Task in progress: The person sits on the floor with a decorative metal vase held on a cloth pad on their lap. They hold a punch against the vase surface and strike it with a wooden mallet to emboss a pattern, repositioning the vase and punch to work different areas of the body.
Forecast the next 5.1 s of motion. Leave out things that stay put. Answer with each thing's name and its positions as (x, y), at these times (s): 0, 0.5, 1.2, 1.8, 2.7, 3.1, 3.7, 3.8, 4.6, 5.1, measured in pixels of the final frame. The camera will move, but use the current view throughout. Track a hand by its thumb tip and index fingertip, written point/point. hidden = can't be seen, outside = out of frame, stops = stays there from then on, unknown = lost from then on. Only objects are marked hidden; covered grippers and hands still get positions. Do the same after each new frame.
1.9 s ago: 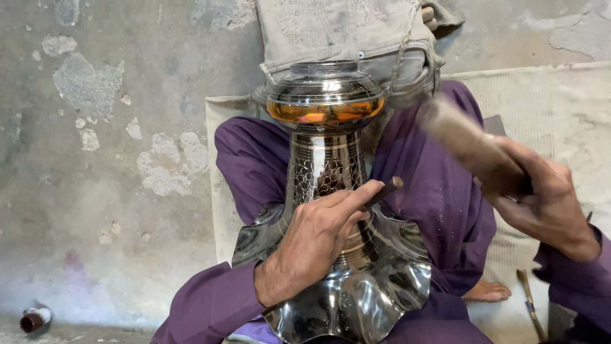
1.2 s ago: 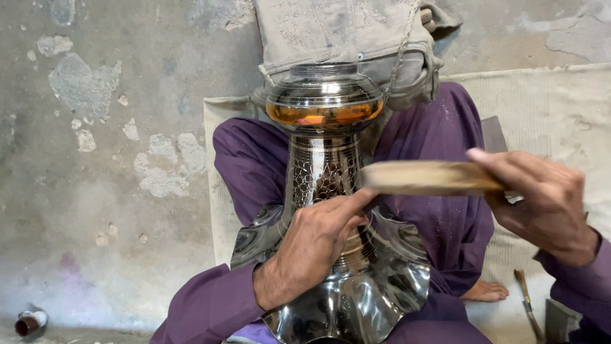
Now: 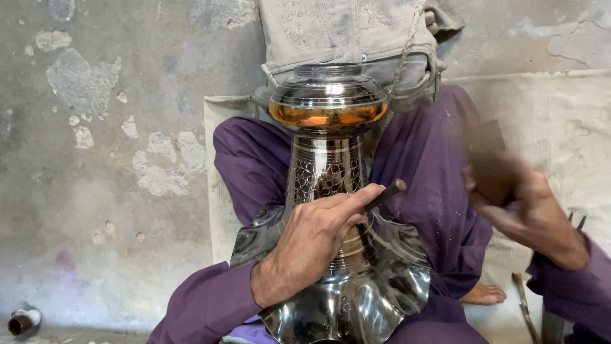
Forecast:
wooden mallet stick: (487, 155) (515, 135) (531, 140) (440, 183) (454, 170) (444, 175) (484, 177) (461, 182) (455, 170) (447, 173)
dark metal punch: (383, 196) (382, 200) (376, 200) (369, 204) (379, 199) (377, 202) (378, 206) (373, 207) (380, 202) (373, 204)
right hand: (466, 193)/(470, 158) (469, 190)/(470, 160) (488, 189)/(504, 158) (485, 191)/(485, 155) (477, 185)/(482, 158) (487, 184)/(483, 156) (496, 188)/(504, 157) (498, 190)/(500, 158) (495, 187)/(494, 159) (494, 182)/(491, 155)

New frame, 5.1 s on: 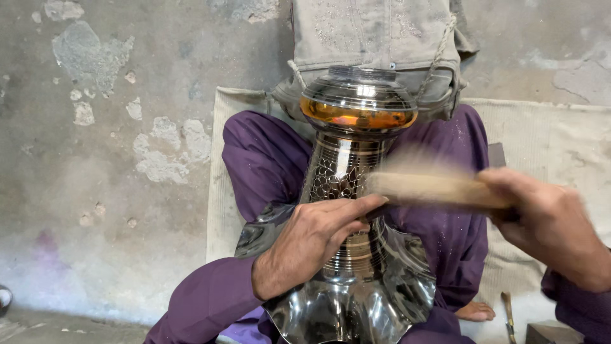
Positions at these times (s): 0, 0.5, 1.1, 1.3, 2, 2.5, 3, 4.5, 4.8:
wooden mallet stick: (446, 189) (460, 192) (507, 174) (549, 157) (514, 173) (524, 181) (576, 157) (528, 175) (465, 163)
right hand: (491, 202)/(491, 176) (504, 209)/(501, 180) (507, 204)/(512, 164) (503, 203)/(509, 170) (499, 197)/(501, 160) (505, 199)/(506, 164) (509, 189)/(505, 153) (513, 197)/(518, 156) (515, 194)/(499, 151)

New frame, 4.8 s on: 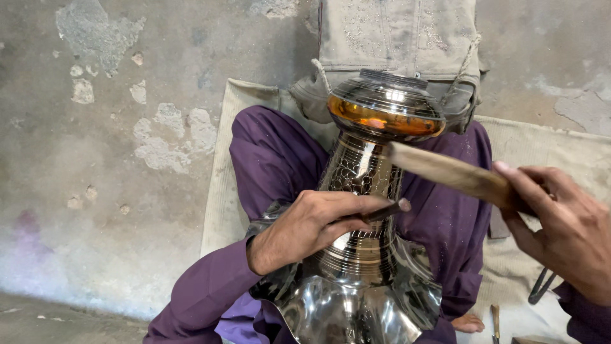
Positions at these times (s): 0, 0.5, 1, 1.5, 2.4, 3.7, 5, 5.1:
wooden mallet stick: (465, 178) (534, 184) (528, 177) (455, 182) (453, 192) (482, 186) (449, 188) (449, 186)
dark metal punch: (383, 213) (383, 217) (379, 216) (372, 210) (366, 216) (373, 221) (364, 216) (337, 206)
left hand: (366, 228)/(386, 196) (363, 231)/(384, 204) (360, 232)/(376, 204) (359, 228)/(374, 198) (357, 228)/(370, 200) (359, 232)/(377, 211) (351, 227)/(363, 205) (336, 213)/(341, 195)
right hand: (510, 211)/(500, 168) (517, 212)/(528, 172) (511, 207)/(514, 161) (514, 205)/(492, 163) (504, 202)/(497, 159) (525, 199)/(515, 169) (509, 198)/(490, 164) (504, 203)/(490, 163)

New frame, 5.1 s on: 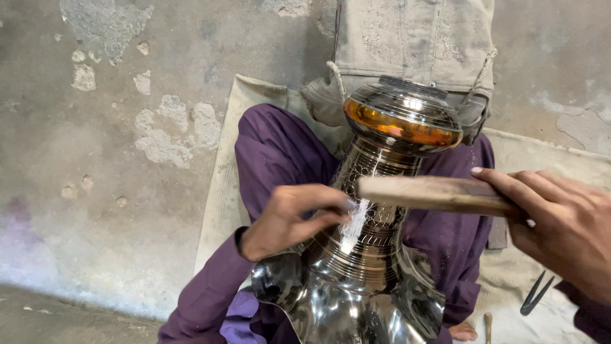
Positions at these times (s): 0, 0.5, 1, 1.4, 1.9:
wooden mallet stick: (449, 195) (433, 200) (459, 152) (460, 156) (531, 210)
dark metal punch: (339, 209) (249, 174) (235, 218) (267, 269) (311, 193)
decorative metal vase: (368, 216) (365, 214) (380, 197) (369, 206) (361, 203)
left hand: (337, 217)/(345, 199) (270, 170)/(252, 144) (261, 222)/(242, 197) (288, 267)/(269, 248) (319, 222)/(318, 179)
right hand: (501, 214)/(490, 174) (428, 254)/(422, 196) (431, 224)/(419, 180) (411, 206)/(408, 180) (432, 205)/(445, 193)

